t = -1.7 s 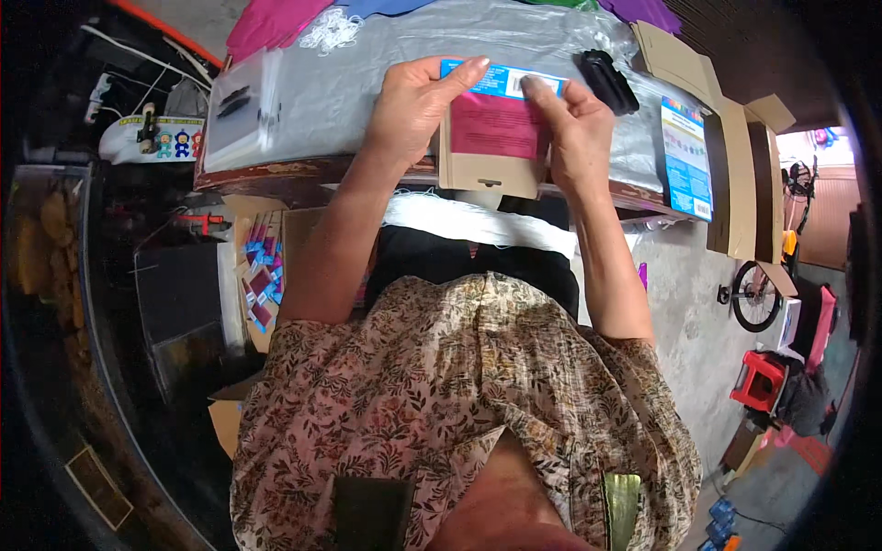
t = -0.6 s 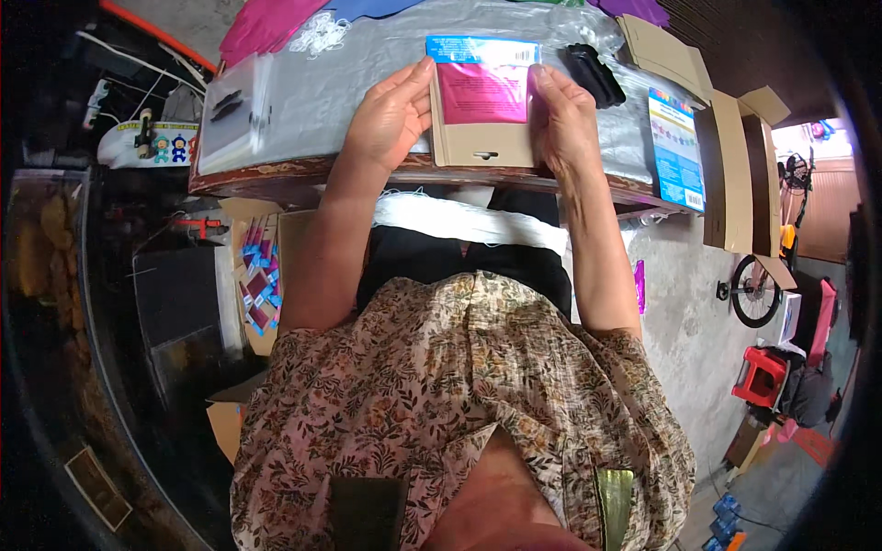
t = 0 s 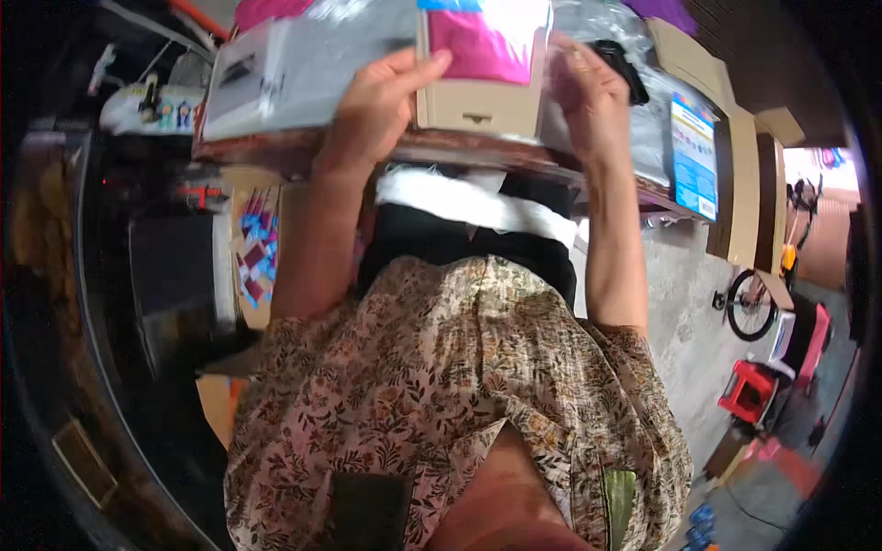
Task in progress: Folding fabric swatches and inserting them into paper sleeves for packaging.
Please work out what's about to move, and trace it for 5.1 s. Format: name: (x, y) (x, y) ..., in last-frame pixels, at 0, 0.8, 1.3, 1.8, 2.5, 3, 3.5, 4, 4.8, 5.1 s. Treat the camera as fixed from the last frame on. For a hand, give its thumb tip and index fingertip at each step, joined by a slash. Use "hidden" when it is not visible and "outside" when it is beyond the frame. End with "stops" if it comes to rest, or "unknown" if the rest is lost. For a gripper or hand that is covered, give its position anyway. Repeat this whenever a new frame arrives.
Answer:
pink packet with cardboard backing: (481, 58) (340, 249) hidden hidden hidden hidden hidden hidden hidden hidden
pink foil sheet: (270, 8) (270, 8) (270, 8) (270, 8) outside outside outside outside (479, 32) (480, 47)
left hand: (435, 57)/(457, 58) (334, 251)/(337, 239) (281, 215)/(279, 212) (297, 1)/outside (304, 1)/outside outside outside unknown
right hand: (576, 48)/(548, 37) (584, 88)/(572, 79) (557, 94)/(544, 92) (528, 179)/(519, 167) (574, 239)/(567, 222) (426, 36)/(393, 9) (309, 11)/(312, 2) (315, 1)/outside (512, 82)/(502, 42) (495, 95)/(489, 53)

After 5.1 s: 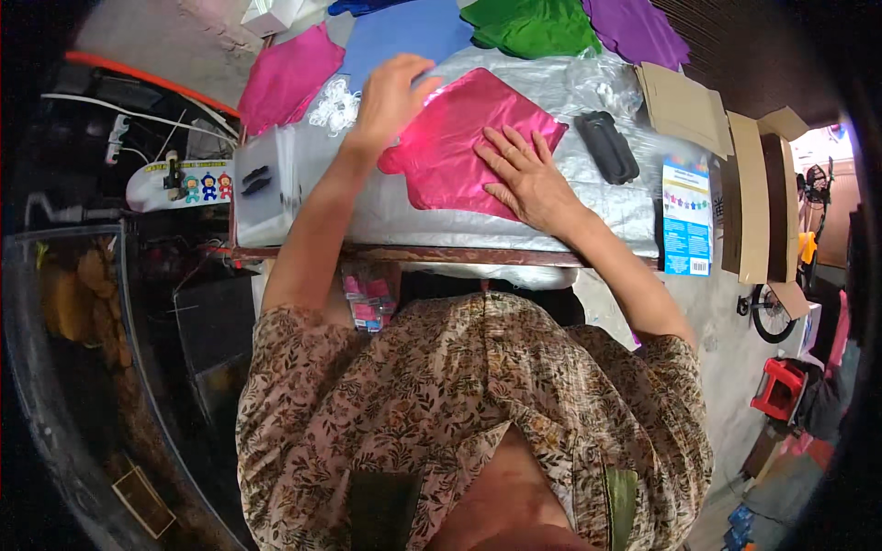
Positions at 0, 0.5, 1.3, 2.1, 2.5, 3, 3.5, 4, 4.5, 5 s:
pink foil sheet: (471, 142) (479, 138) (479, 138) (480, 201) (488, 207) stops
light blue foil sheet: (407, 34) (417, 36) (472, 122) (486, 136) (489, 138) (478, 143) (475, 140) (477, 144) (481, 174) (481, 174)
black plastic tray: (608, 147) (608, 147) (608, 147) (608, 147) (608, 147) (608, 147) (616, 125) (623, 150) stops
left hand: (443, 86)/(438, 74) (423, 56)/(416, 55) (472, 180)/(477, 168) (416, 167)/(411, 116) (413, 166)/(404, 115) (412, 164)/(405, 117) (411, 167)/(406, 121) (423, 133)/(421, 99) (546, 59)/(542, 48) (538, 47)/(531, 46)
right hand: (491, 187)/(480, 146) (495, 185)/(489, 143) (550, 191)/(562, 141) (575, 163)/(568, 118) (573, 166)/(568, 117) (573, 160)/(569, 110) (589, 146)/(584, 117) (569, 156)/(556, 122) (586, 173)/(572, 135) (588, 83)/(569, 55)

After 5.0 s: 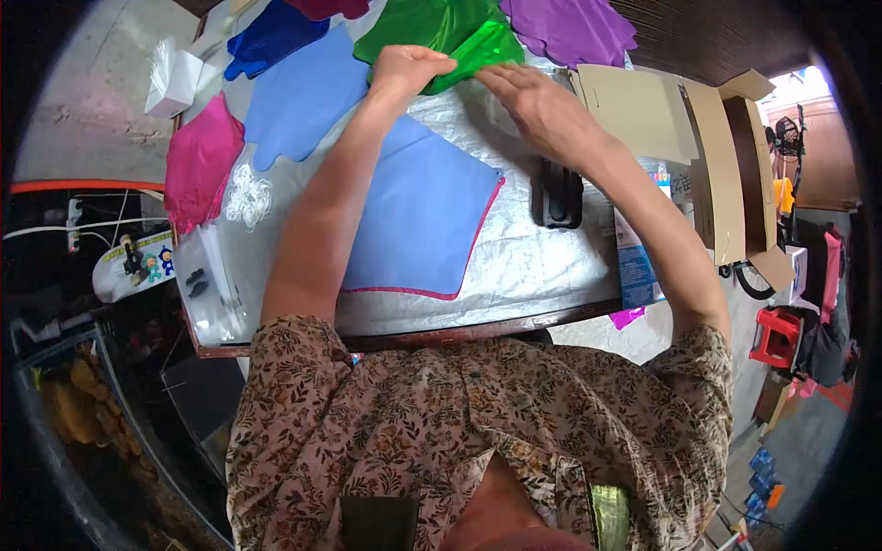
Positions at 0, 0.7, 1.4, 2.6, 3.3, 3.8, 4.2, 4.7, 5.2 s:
green foil sheet: (448, 39) (233, 51) (391, 198) (416, 216) (416, 216) (416, 216) (416, 216) (416, 216) (345, 187)
lilac foil sheet: (569, 30) (569, 30) (569, 30) (569, 30) (577, 22) (585, 22) (473, 57) (413, 238) (412, 232)
left hand: (452, 64)/(444, 63) outside (389, 252)/(400, 243) (573, 55)/(578, 46) (566, 42)/(554, 35) outside (374, 130)/(391, 115) (384, 262)/(394, 255) (326, 225)/(309, 223)
right hand: (512, 103)/(484, 73) (459, 80)/(463, 55) (468, 197)/(444, 165) (618, 93)/(614, 69) (609, 70)/(601, 55) (571, 53)/(571, 49) (593, 36)/(587, 22) (460, 223)/(435, 196) unknown

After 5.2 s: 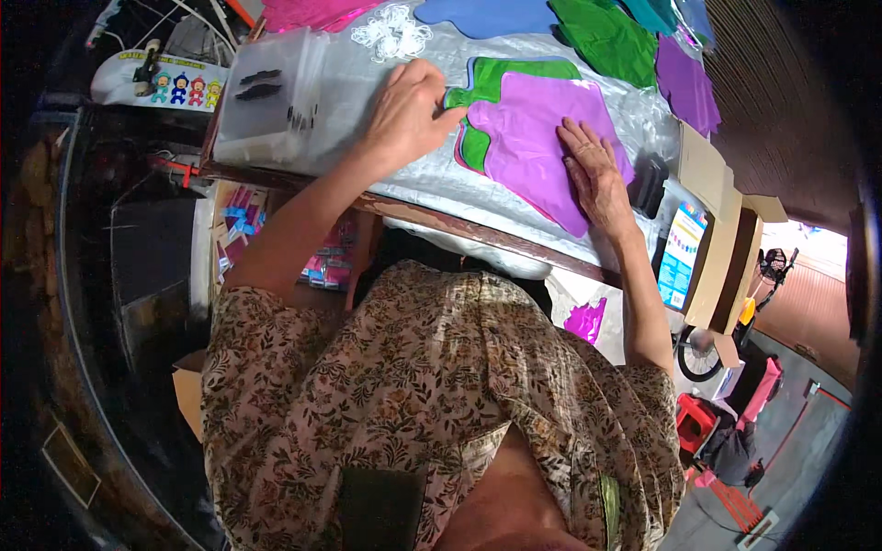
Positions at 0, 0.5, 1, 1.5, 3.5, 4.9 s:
light blue foil sheet: hidden (449, 144) (452, 66) stops
green foil sheet: (485, 85) (476, 85) (469, 71) stops
lilac foil sheet: (554, 150) (545, 147) (508, 192) stops
dark blue foil sheet: outside outside outside outside hidden (526, 127)
left hand: (456, 103)/(439, 92) (446, 108)/(432, 90) (440, 74)/(425, 63) outside unknown

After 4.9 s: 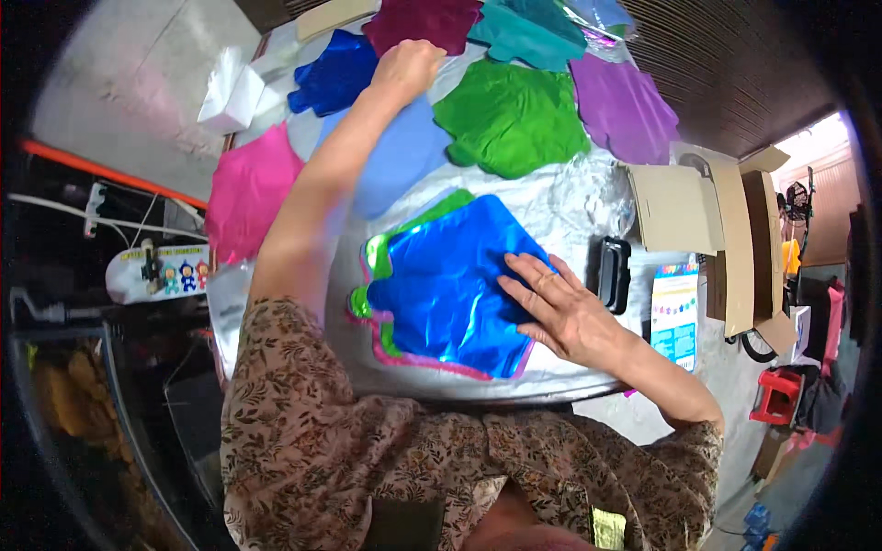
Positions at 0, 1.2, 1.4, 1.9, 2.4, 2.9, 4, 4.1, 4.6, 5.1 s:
dark blue foil sheet: (455, 287) (427, 222) stops
magenta foil sheet: (425, 21) (435, 36) (348, 29) (495, 133) (514, 267) (469, 260) (463, 303) stops
teal foil sheet: (528, 33) (528, 33) (528, 33) (528, 33) (528, 33) (528, 33) (526, 42) (527, 44) (528, 40) (524, 98)
left hand: (441, 66)/(442, 57) (407, 25)/(400, 28) outside (429, 205)/(455, 183) (452, 347)/(466, 342) (417, 324)/(434, 320) (525, 56)/(514, 53) (518, 52)/(507, 51) (515, 35)/(516, 30) outside
right hand: (522, 330)/(505, 278) (432, 82)/(434, 54) (429, 85)/(433, 58) (504, 87)/(473, 111) (562, 262)/(560, 252) (505, 313)/(495, 269) (614, 230)/(600, 174) (604, 185)/(588, 134) (521, 66)/(524, 53) (518, 64)/(523, 55)

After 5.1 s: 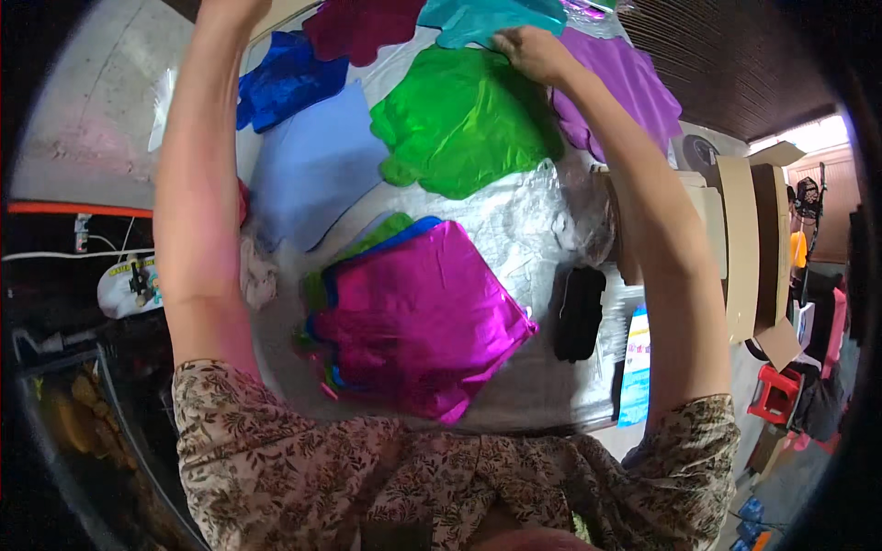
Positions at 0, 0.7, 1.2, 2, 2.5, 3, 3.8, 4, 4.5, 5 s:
pink foil sheet: (309, 394) (309, 394) (309, 394) (372, 391) hidden hidden hidden hidden hidden hidden
green foil sheet: (386, 231) (386, 231) (386, 231) (405, 233) hidden hidden hidden hidden hidden hidden
dark blue foil sheet: (379, 248) (379, 248) (379, 248) (416, 234) (411, 277) hidden hidden hidden hidden hidden
magenta foil sheet: (420, 320) (420, 320) (420, 320) (471, 300) (487, 308) (500, 271) (495, 292) (489, 299) (422, 288) (409, 285)
teal foil sheet: (489, 86) (452, 277) (470, 238) (487, 249) (428, 249) (422, 227) (425, 237) (424, 243) (423, 241) (416, 246)
left hand: outside (420, 351)/(433, 352) (349, 280)/(344, 239) (372, 284)/(362, 223) (340, 276)/(331, 222) (334, 255)/(329, 214) (335, 254)/(331, 223) stops
right hand: (487, 44)/(496, 31) (538, 242)/(515, 255) (530, 266)/(532, 266) (606, 244)/(583, 194) (540, 245)/(528, 187) (532, 227)/(522, 169) (534, 233)/(526, 176) (530, 246)/(522, 183) (524, 258)/(513, 192) (513, 273)/(473, 245)

